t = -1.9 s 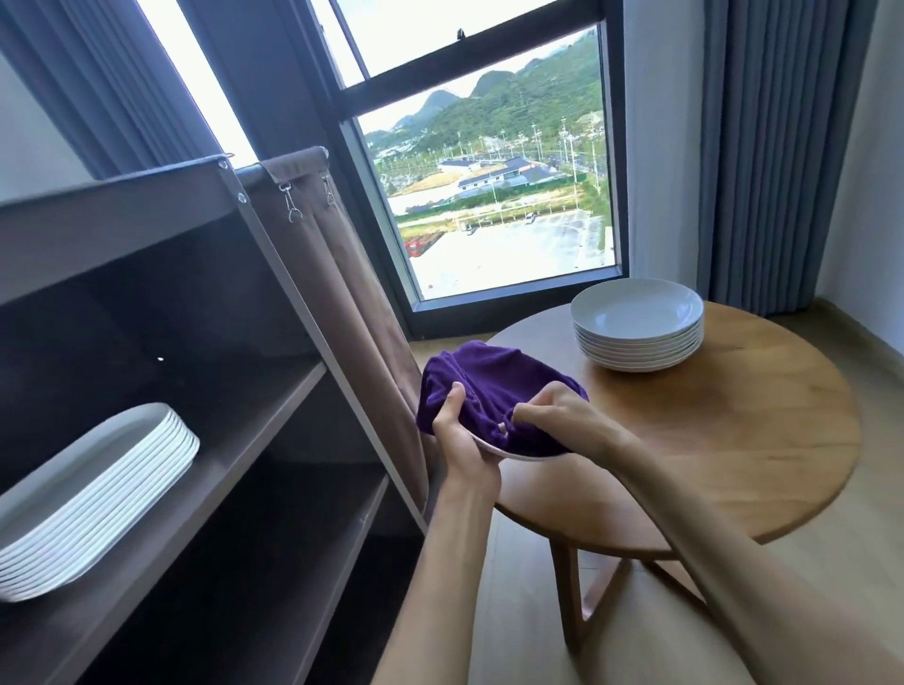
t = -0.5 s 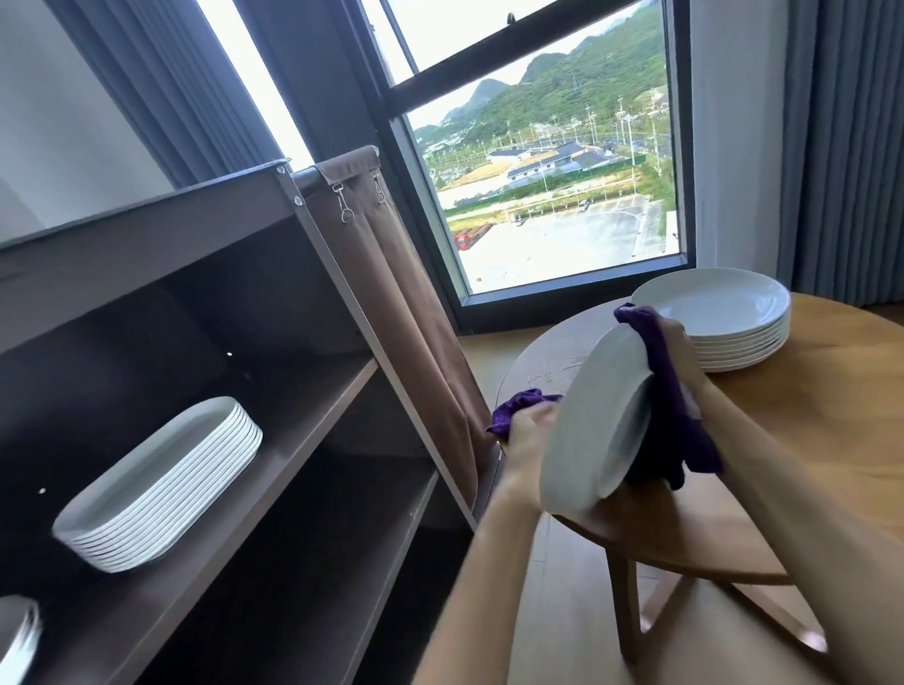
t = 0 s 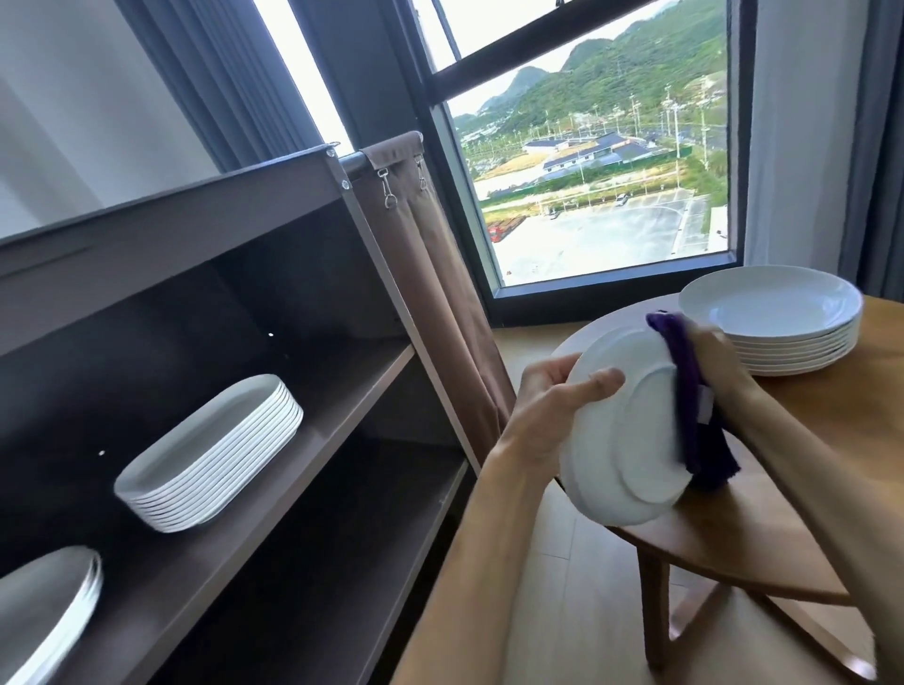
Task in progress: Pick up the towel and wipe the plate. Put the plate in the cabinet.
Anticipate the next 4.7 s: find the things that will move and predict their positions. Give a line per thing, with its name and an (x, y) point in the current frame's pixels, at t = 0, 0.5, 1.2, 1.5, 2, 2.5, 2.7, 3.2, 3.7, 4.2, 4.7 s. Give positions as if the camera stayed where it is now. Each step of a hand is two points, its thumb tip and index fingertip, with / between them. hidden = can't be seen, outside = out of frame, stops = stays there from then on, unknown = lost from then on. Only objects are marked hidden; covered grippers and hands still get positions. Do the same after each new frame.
purple towel: (699, 410) (740, 435) (727, 402) (719, 423) (717, 400) (773, 412) (739, 437) (616, 487) stops
round white plate: (629, 427) (640, 380) (655, 383) (661, 372) (619, 330) (627, 358) (636, 389) (548, 368) (57, 505) outside outside
left hand: (619, 374)/(620, 375) (572, 384)/(578, 362) (606, 352)/(612, 351) (613, 358)/(623, 352) (602, 354)/(613, 348) (574, 350)/(581, 344) (568, 381)/(575, 370) (593, 398)/(560, 389) (188, 515)/outside outside outside
right hand: (655, 307)/(659, 342) (729, 307)/(712, 338) (729, 270)/(720, 329) (753, 331)/(736, 333) (629, 378)/(617, 341) (701, 335)/(685, 306) (701, 312)/(671, 325) (611, 338)/(603, 318) (233, 365)/(221, 384) outside outside/(3, 570)

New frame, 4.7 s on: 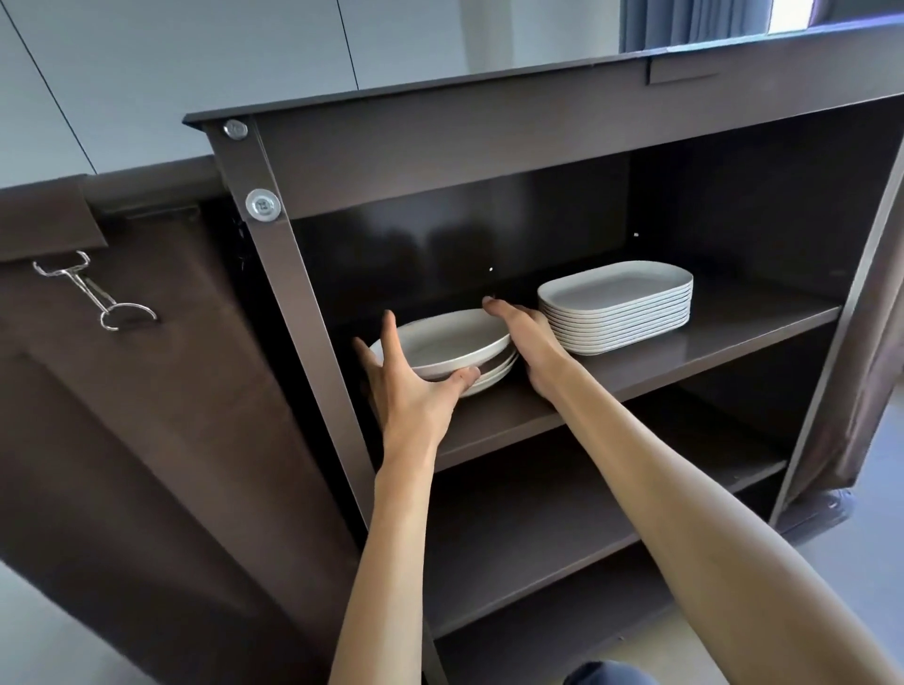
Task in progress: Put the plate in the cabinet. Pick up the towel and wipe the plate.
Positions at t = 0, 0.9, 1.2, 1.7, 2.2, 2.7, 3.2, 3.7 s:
round white plate: (442, 342) (440, 345) (441, 347) (479, 354) hidden hidden hidden hidden
left hand: (477, 369)/(389, 308) (477, 375)/(396, 323) (485, 368)/(407, 326) (862, 376)/(859, 362) outside outside outside outside
right hand: (477, 300)/(481, 309) (493, 312)/(492, 320) (505, 306)/(501, 320) outside/(872, 296) outside outside outside outside

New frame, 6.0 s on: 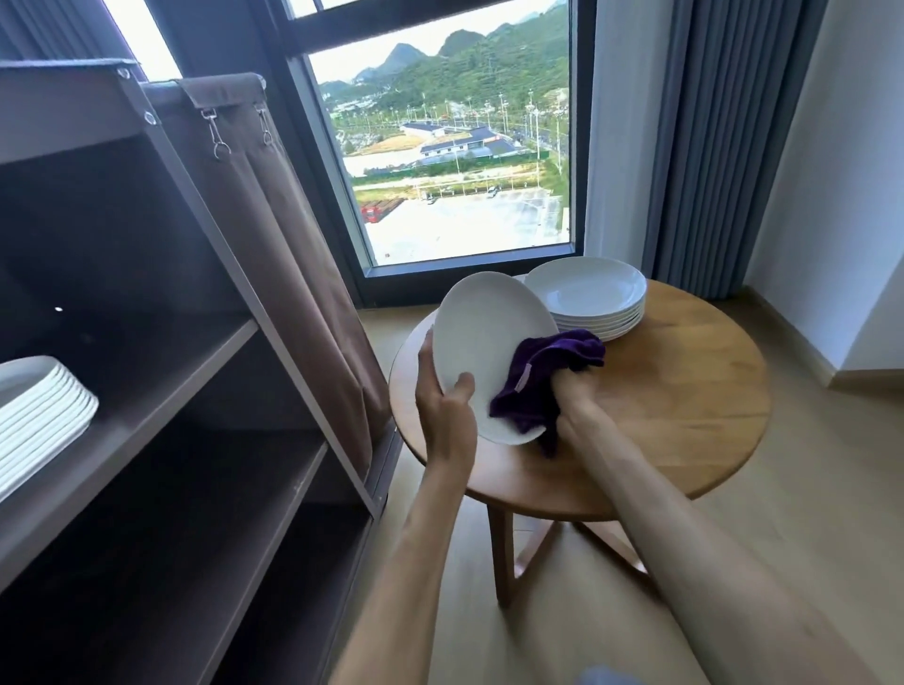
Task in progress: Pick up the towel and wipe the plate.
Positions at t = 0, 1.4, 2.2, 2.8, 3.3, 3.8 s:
purple towel: (540, 376) (502, 294) (519, 336) (489, 350) (506, 352) (506, 346)
round white plate: (490, 353) (511, 364) (488, 338) (482, 293) (486, 363) (502, 302)
left hand: (472, 376)/(445, 326) (458, 301)/(458, 282) (462, 300)/(438, 296) (421, 284)/(456, 310) (447, 322)/(449, 311) (440, 282)/(474, 300)
right hand: (548, 366)/(548, 354) (494, 263)/(492, 275) (516, 332)/(513, 335) (461, 344)/(465, 342) (511, 314)/(506, 319) (467, 325)/(463, 326)

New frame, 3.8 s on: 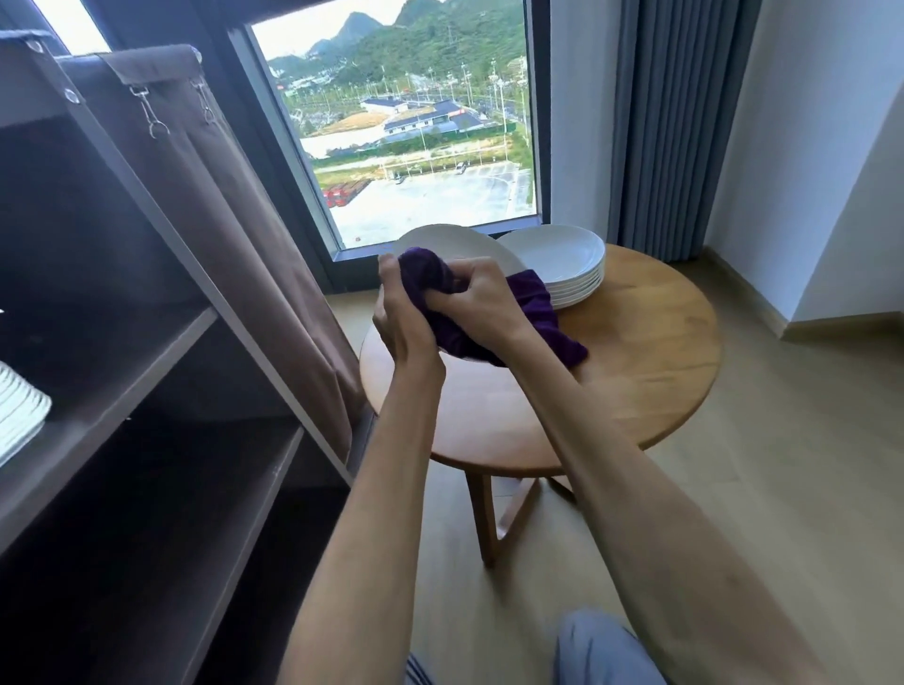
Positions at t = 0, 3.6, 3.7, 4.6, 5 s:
purple towel: (466, 314) (520, 281) (520, 279) (517, 268) (487, 290)
round white plate: (456, 268) (451, 310) (451, 310) (452, 310) (430, 301)
left hand: (395, 253)/(432, 270) (428, 273)/(423, 281) unknown
right hand: (425, 295)/(423, 296) (505, 211)/(511, 236) unknown

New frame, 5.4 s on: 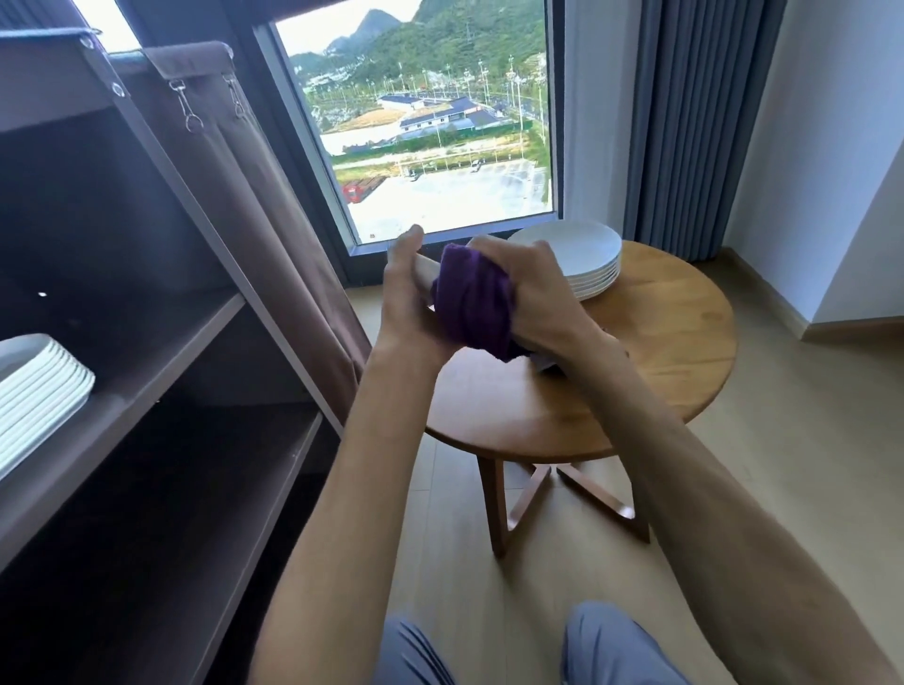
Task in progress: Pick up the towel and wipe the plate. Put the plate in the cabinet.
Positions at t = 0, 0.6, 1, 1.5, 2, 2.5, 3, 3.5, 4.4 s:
purple towel: (475, 299) (452, 254) (476, 289) (452, 259) (541, 356) (484, 377) stops
round white plate: (429, 277) (466, 317) (433, 257) (464, 321) (416, 284) (318, 286) outside outside outside
left hand: (430, 229)/(478, 264) (442, 284)/(458, 260) (442, 282)/(420, 247) (458, 285)/(447, 264) (401, 289)/(389, 264) (230, 302)/(216, 296) outside outside outside
right hand: (463, 280)/(483, 285) (461, 205)/(465, 195) (494, 270)/(487, 268) (454, 201)/(454, 217) (532, 315)/(540, 306) (403, 243)/(401, 267) (85, 280)/(59, 335) outside outside

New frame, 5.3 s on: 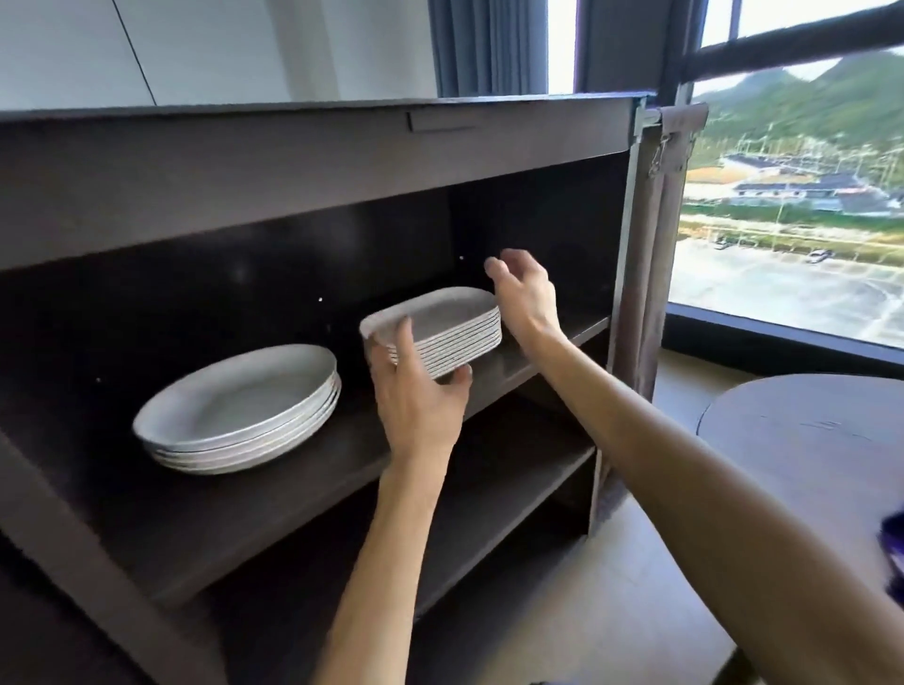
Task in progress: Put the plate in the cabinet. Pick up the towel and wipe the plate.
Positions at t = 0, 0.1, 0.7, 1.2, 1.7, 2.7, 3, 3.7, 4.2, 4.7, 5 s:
purple towel: (894, 551) (894, 551) (894, 551) (894, 551) (894, 551) (894, 551) (894, 551) outside outside outside outside
stack of white oval dishes: (435, 331) (439, 325) (387, 308) (349, 301) (332, 295) (340, 304) (340, 304) hidden hidden hidden hidden
left hand: (464, 366)/(405, 318) (475, 371)/(404, 320) (396, 336)/(338, 316) (373, 315)/(304, 297) (361, 317)/(299, 294) (423, 332)/(386, 274) (597, 334)/(558, 275) (884, 405)/(825, 370) outside outside outside
right hand: (491, 261)/(501, 254) (497, 276)/(511, 277) (413, 279)/(428, 279) (379, 272)/(391, 269) (355, 280)/(360, 268) (424, 314)/(428, 278) (600, 314)/(609, 272) outside outside outside outside

